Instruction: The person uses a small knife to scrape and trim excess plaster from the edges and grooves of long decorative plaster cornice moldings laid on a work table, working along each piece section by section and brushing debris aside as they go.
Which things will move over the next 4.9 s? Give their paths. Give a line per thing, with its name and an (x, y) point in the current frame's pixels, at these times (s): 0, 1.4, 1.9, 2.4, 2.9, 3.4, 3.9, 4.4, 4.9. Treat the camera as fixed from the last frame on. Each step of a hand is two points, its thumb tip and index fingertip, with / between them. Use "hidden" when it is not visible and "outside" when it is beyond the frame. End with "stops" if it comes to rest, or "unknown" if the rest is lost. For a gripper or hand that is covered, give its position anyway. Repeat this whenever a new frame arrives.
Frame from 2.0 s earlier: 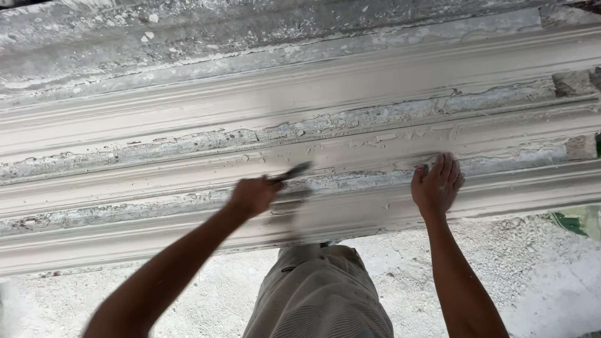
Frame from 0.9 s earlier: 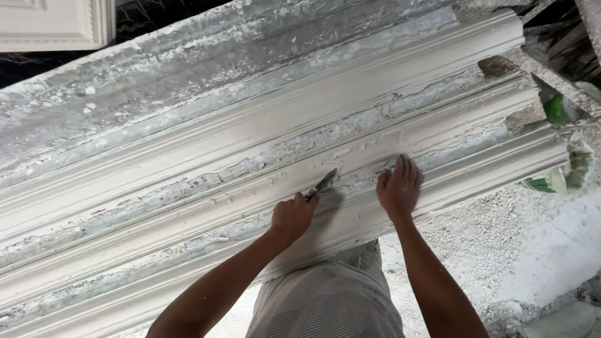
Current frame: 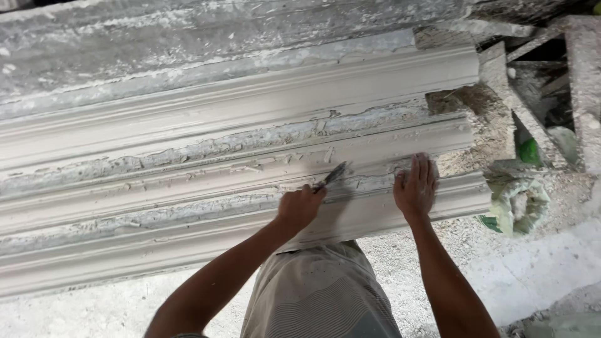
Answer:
small scraping knife: (326, 181) (386, 168) (390, 166) (399, 163) (434, 161) (435, 165) (422, 168) (332, 213) (188, 317)
left hand: (315, 199)/(320, 190) (370, 188)/(375, 181) (384, 184)/(387, 177) (394, 184)/(396, 176) (419, 181)/(422, 173) (429, 182)/(434, 172) (402, 192)/(408, 181) (337, 228)/(326, 210) (187, 329)/(191, 319)
right hand: (400, 170)/(414, 151) (449, 165)/(463, 148) (443, 167)/(459, 148) (440, 167)/(458, 150) (444, 167)/(461, 150) (454, 174)/(460, 165) (468, 176)/(471, 167) (418, 164)/(419, 156) (206, 270)/(197, 258)

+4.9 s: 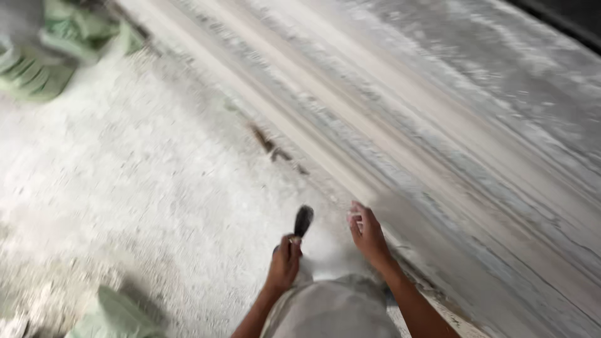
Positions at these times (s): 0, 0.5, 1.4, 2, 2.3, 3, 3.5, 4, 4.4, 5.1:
small scraping knife: (300, 231) (210, 203) (162, 33) (171, 14) outside outside outside (106, 1) (93, 54) (149, 2)
left hand: (296, 237)/(296, 234) (207, 204)/(214, 211) (138, 47)/(146, 52) (171, 26)/(174, 23) (151, 11)/(151, 8) (153, 11)/(152, 5) outside (106, 14)/outside (98, 57)/(100, 53) outside
right hand: (351, 219)/(353, 204) (239, 187)/(253, 187) (160, 40)/(162, 27) (167, 16)/(176, 15) outside outside outside (135, 1)/outside (166, 29)/(176, 19) (189, 65)/(203, 55)

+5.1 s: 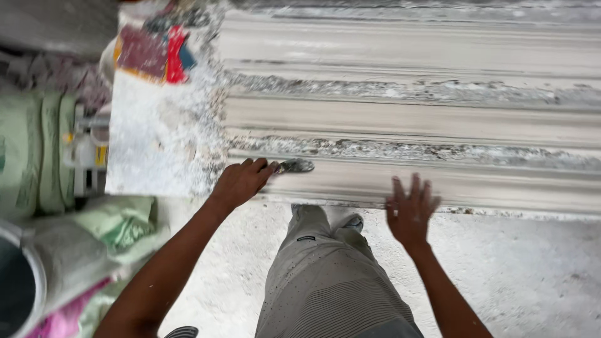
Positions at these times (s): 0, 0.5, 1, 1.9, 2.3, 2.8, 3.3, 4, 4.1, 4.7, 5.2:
small scraping knife: (285, 167) (315, 159) (367, 166) (520, 178) (532, 173) outside outside outside outside outside outside
left hand: (264, 179)/(274, 164) (288, 156)/(310, 153) (352, 164)/(367, 162) (502, 174)/(512, 169) (507, 167)/(525, 165) outside outside outside outside outside outside
right hand: (388, 199)/(398, 177) (416, 199)/(465, 189) (411, 196)/(471, 190) (437, 202)/(466, 195) (562, 203)/outside outside outside outside outside outside outside

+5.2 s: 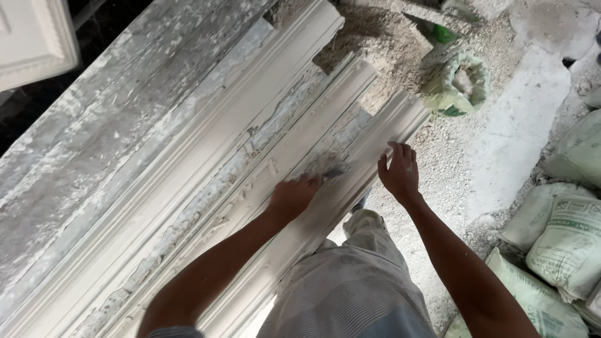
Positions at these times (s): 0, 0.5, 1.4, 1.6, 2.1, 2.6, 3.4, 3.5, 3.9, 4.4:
small scraping knife: (325, 176) (331, 163) (345, 148) (370, 123) (373, 115) (390, 93) (452, 129) (433, 133) (433, 133) (436, 125)
left hand: (309, 187)/(317, 174) (308, 178)/(321, 161) (330, 161)/(338, 146) (351, 141)/(357, 125) (360, 128)/(364, 114) (384, 108)/(378, 105) (366, 127)/(357, 114) (365, 129)/(355, 118) (361, 131)/(353, 119) (360, 132)/(353, 119)
right hand: (382, 155)/(390, 141) (387, 125)/(411, 91) (384, 132)/(402, 101) (385, 133)/(401, 99) (385, 133)/(401, 98) (393, 126)/(424, 93) (455, 137)/(446, 132) (445, 136)/(435, 131) (442, 133)/(432, 128) (441, 129)/(432, 125)

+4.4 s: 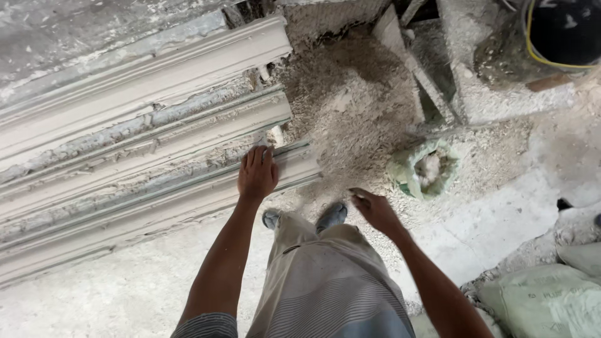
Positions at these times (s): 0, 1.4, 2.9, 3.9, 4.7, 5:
small scraping knife: (355, 194) (334, 171) (351, 158) outside outside outside
left hand: (272, 163)/(271, 147) (275, 166)/(274, 152) (283, 163)/(283, 147) outside outside outside
right hand: (355, 200)/(354, 192) (340, 177)/(339, 171) (349, 171)/(346, 178) (74, 319)/(96, 308) outside outside

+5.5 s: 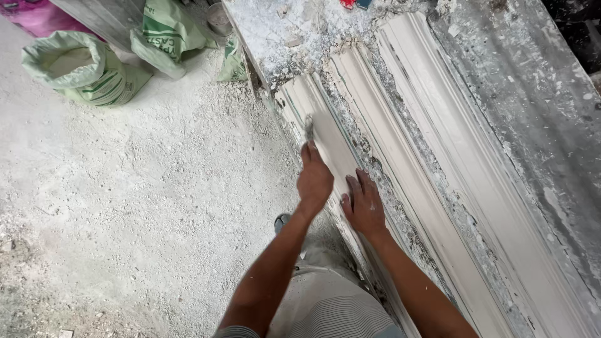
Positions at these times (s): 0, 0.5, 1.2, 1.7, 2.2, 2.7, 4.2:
small scraping knife: (310, 138) (324, 167) (322, 162) (310, 146) (297, 124) (289, 113) (327, 192)
left hand: (325, 170)/(309, 142) (345, 200)/(324, 174) (336, 186)/(325, 173) (323, 170)/(310, 149) (305, 149)/(297, 130) (295, 131)/(289, 114) (306, 186)/(317, 190)
right hand: (345, 195)/(350, 176) (344, 197)/(351, 180) (333, 176)/(338, 159) (333, 175)/(338, 158) (333, 175)/(337, 159) (333, 175)/(337, 158) (376, 297)/(399, 301)

